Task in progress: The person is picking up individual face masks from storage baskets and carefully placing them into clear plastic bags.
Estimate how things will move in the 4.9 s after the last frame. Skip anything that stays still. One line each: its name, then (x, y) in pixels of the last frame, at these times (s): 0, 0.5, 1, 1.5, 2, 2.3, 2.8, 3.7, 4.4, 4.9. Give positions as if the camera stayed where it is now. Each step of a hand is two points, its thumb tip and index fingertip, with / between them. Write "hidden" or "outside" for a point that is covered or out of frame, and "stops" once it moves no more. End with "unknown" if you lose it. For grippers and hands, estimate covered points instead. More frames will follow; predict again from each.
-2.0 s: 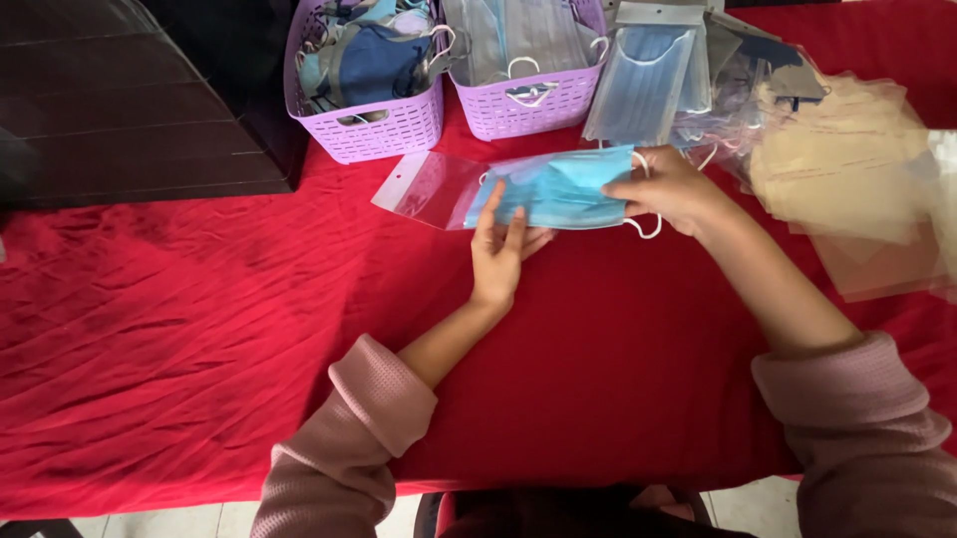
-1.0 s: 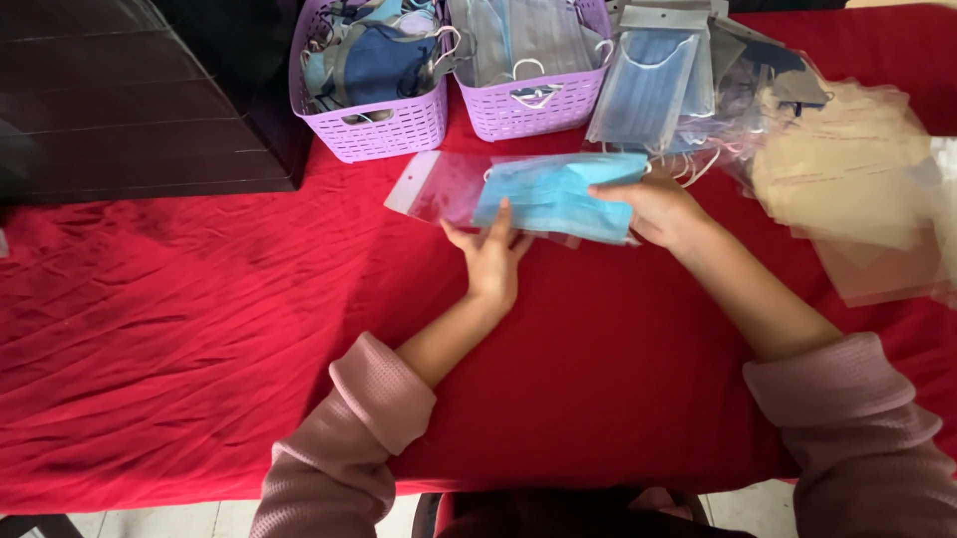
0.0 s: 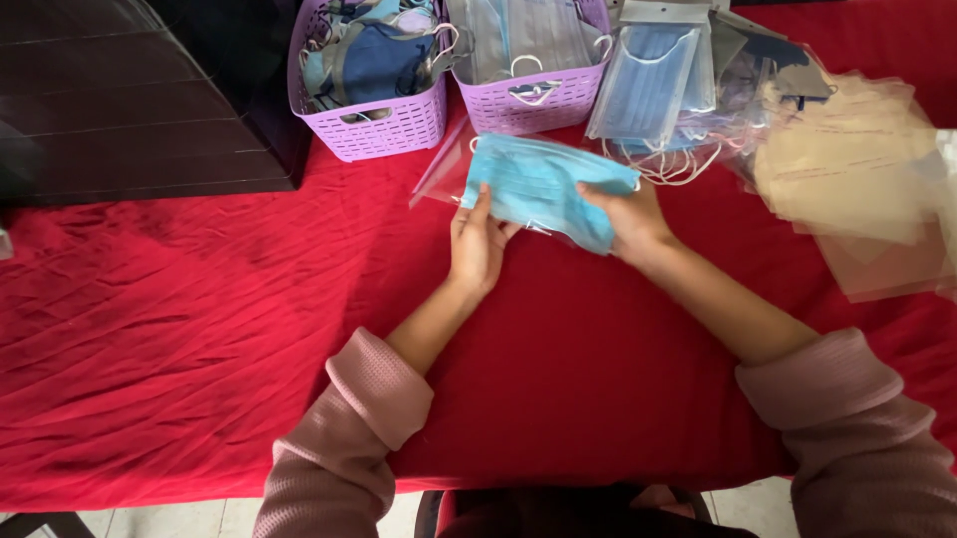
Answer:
light blue surgical mask: (549, 190) (546, 179) (534, 173) (518, 182) (520, 198) (522, 203) (529, 192) (537, 188) stops
clear bag with white header: (511, 182) (511, 176) (510, 174) (503, 184) (513, 199) (515, 203) (523, 192) (537, 188) stops
left hand: (491, 182)/(497, 176) (483, 184)/(488, 172) (493, 190)/(493, 176) (517, 208)/(516, 201) (541, 216)/(540, 222) (541, 214)/(540, 222) (531, 206)/(543, 203) (527, 207)/(490, 209) (579, 247)/(585, 214) (575, 242)/(563, 240)
right hand: (569, 186)/(593, 175) (576, 201)/(596, 171) (597, 187)/(604, 170) (590, 189)/(589, 176) (582, 203)/(583, 190) (588, 212)/(591, 205) (624, 194)/(619, 179) (606, 192)/(606, 179) (597, 190)/(600, 196) (602, 196)/(605, 195)

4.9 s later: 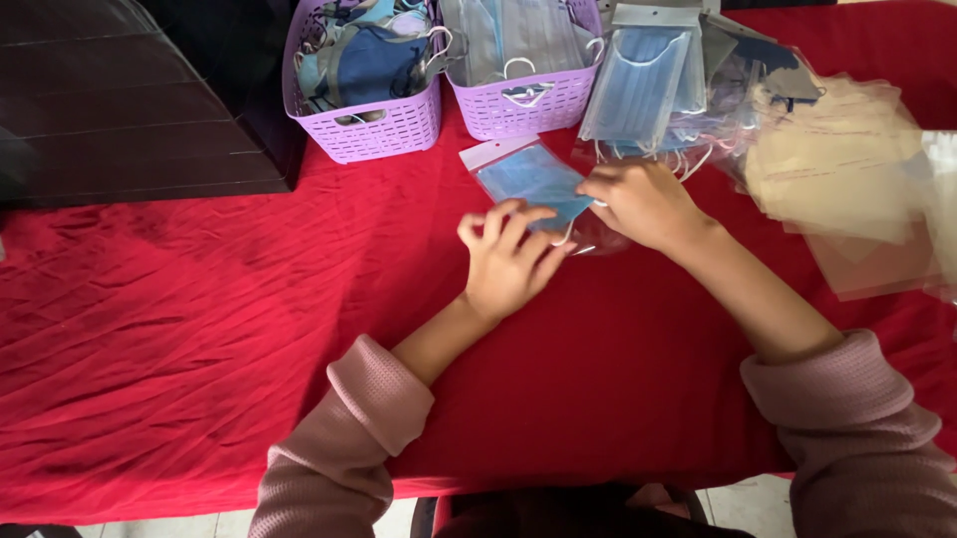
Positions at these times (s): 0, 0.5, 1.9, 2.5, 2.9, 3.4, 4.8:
light blue surgical mask: (532, 184) (534, 183) (545, 195) (559, 209) (673, 83) (658, 80) (777, 79)
clear bag with white header: (535, 187) (537, 187) (546, 200) (559, 211) (673, 86) (658, 80) (777, 79)
left hand: (567, 242)/(556, 240) (564, 252)/(574, 241) (570, 262)/(549, 264) (563, 254)/(551, 248) (500, 218)/(474, 186) (505, 223)/(479, 193) (506, 223)/(480, 194)
right hand: (594, 196)/(597, 196) (593, 201)/(593, 199) (598, 242)/(588, 228) (577, 228)/(589, 202) (708, 117)/(717, 92) (660, 144)/(686, 92) (763, 160)/(773, 87)

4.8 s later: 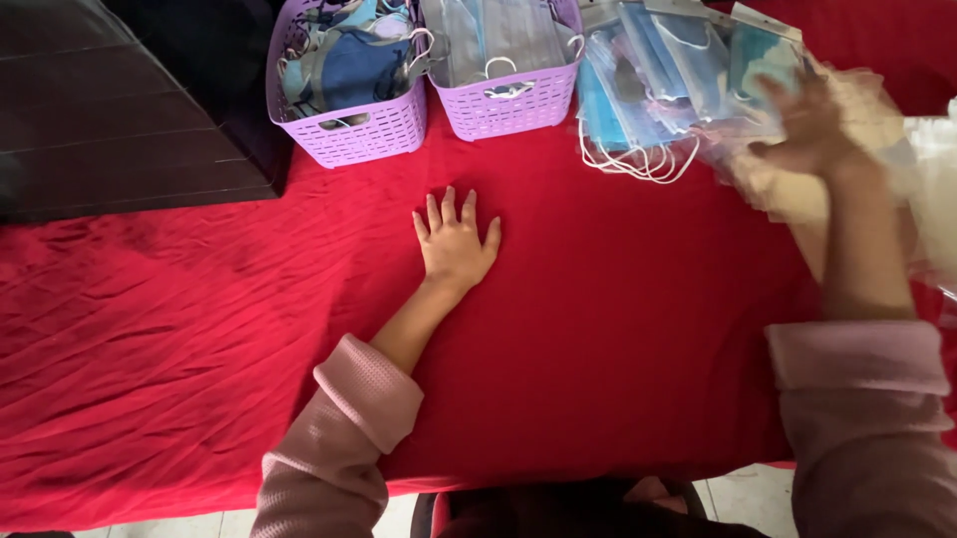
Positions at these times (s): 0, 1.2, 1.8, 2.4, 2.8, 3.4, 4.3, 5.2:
plain clear plastic bag: hidden hidden (587, 209) (540, 220) (502, 226) (470, 232) (473, 234) (535, 262)
pale pink folded mask: hidden hidden hidden hidden hidden hidden (475, 10) (538, 190)
left hand: (498, 220)/(471, 192) (499, 222)/(472, 194) (506, 205)/(517, 196) (513, 207)/(508, 198) (470, 214)/(468, 209) (427, 228)/(430, 217) (434, 223)/(435, 213) (492, 229)/(493, 224)

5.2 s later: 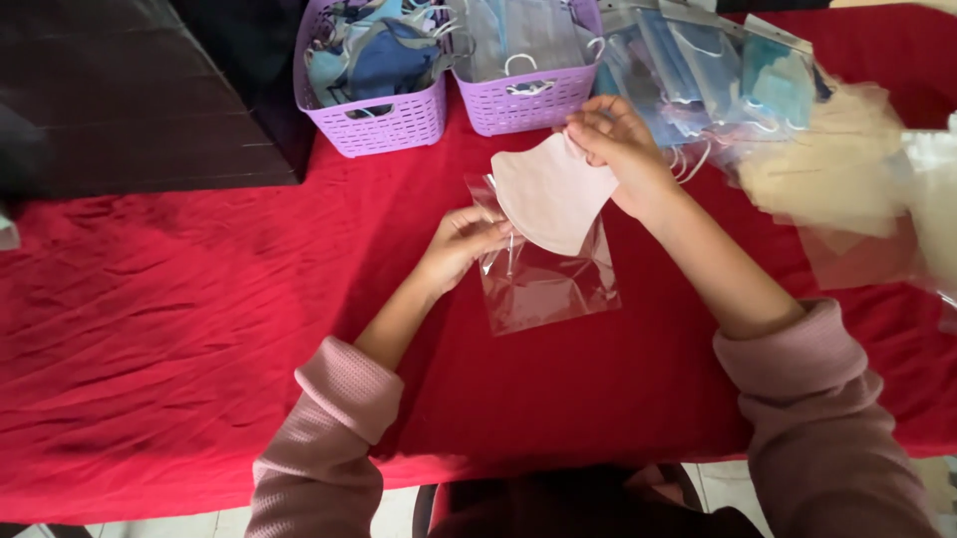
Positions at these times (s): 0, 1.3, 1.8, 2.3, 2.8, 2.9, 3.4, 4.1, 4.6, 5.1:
plain clear plastic bag: (546, 262) (556, 255) (509, 199) (489, 222) (474, 176) (475, 136) (468, 190) (471, 178) (467, 182) (489, 170)
pale pink folded mask: (552, 194) (604, 135) (616, 182) (562, 224) (557, 174) (568, 149) (545, 170) (571, 207) (541, 196) (541, 179)
left hand: (507, 229)/(508, 224) (524, 247)/(526, 233) (501, 224)/(500, 223) (488, 225)/(490, 225) (521, 240)/(501, 216) (513, 231)/(460, 200) (490, 209)/(498, 196) (462, 197)/(471, 193) (469, 203)/(480, 199) (490, 206)/(500, 204)
right hand: (573, 130)/(586, 116) (637, 111)/(655, 100) (635, 157)/(629, 150) (578, 192)/(567, 182) (576, 159)/(574, 152) (583, 137)/(583, 125) (563, 151)/(566, 137) (578, 187)/(574, 170) (540, 195)/(549, 162) (539, 187)/(559, 157)

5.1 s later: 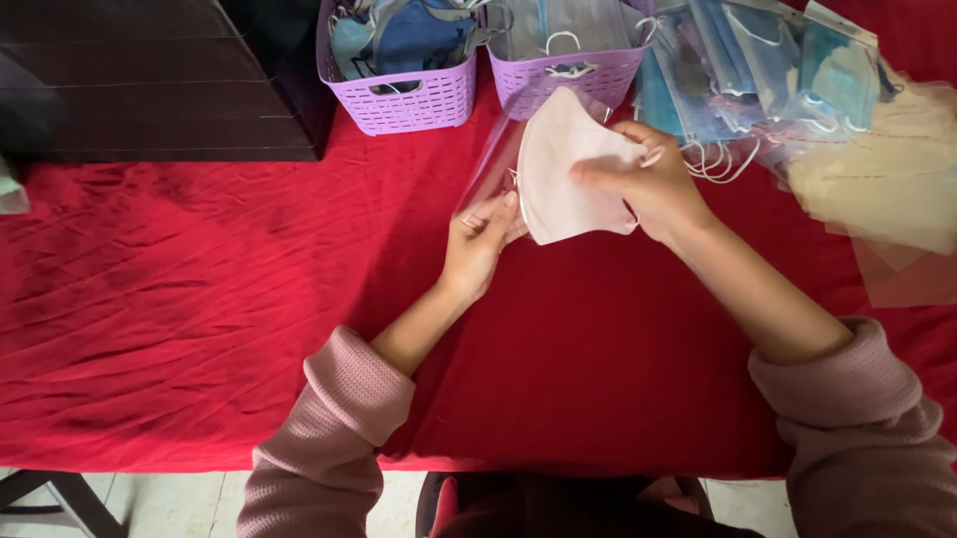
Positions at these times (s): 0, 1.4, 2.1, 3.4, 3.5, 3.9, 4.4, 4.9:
plain clear plastic bag: (516, 157) (524, 166) (525, 163) (537, 158) (538, 158) (548, 161) (545, 160) (567, 165)
pale pink folded mask: (571, 170) (565, 170) (560, 151) (544, 147) (548, 146) (545, 154) (554, 157) (567, 164)
left hand: (514, 196)/(525, 194) (533, 204)/(540, 205) (546, 208)/(547, 223) (516, 197)/(525, 195) (513, 194)/(519, 191) (538, 208)/(532, 212) (533, 201)/(527, 197) (506, 190)/(500, 174)
right hand: (569, 178)/(593, 147) (550, 188)/(570, 169) (564, 170)/(577, 163) (573, 162)/(576, 173) (570, 168)/(576, 170) (565, 172)/(563, 159) (585, 150)/(570, 178) (570, 183)/(579, 157)

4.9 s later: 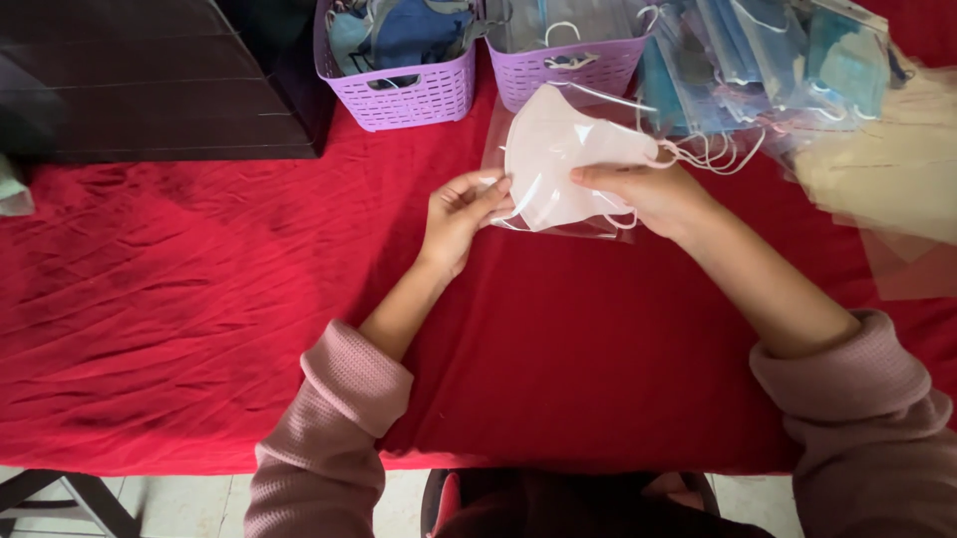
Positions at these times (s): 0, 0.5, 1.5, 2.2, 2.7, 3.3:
plain clear plastic bag: (565, 160) (562, 161) (551, 143) (558, 149) (564, 159) (525, 132)
pale pink folded mask: (565, 158) (558, 164) (542, 148) (552, 149) (549, 156) (500, 138)
left hand: (505, 186)/(498, 169) (512, 188)/(510, 178) (490, 179)/(489, 169) (528, 206)/(501, 164) (529, 207)/(513, 181) (477, 176)/(476, 159)
right hand: (568, 177)/(578, 151) (571, 171)/(577, 152) (590, 182)/(589, 163) (562, 194)/(578, 186) (550, 197)/(557, 162) (641, 120)/(634, 97)

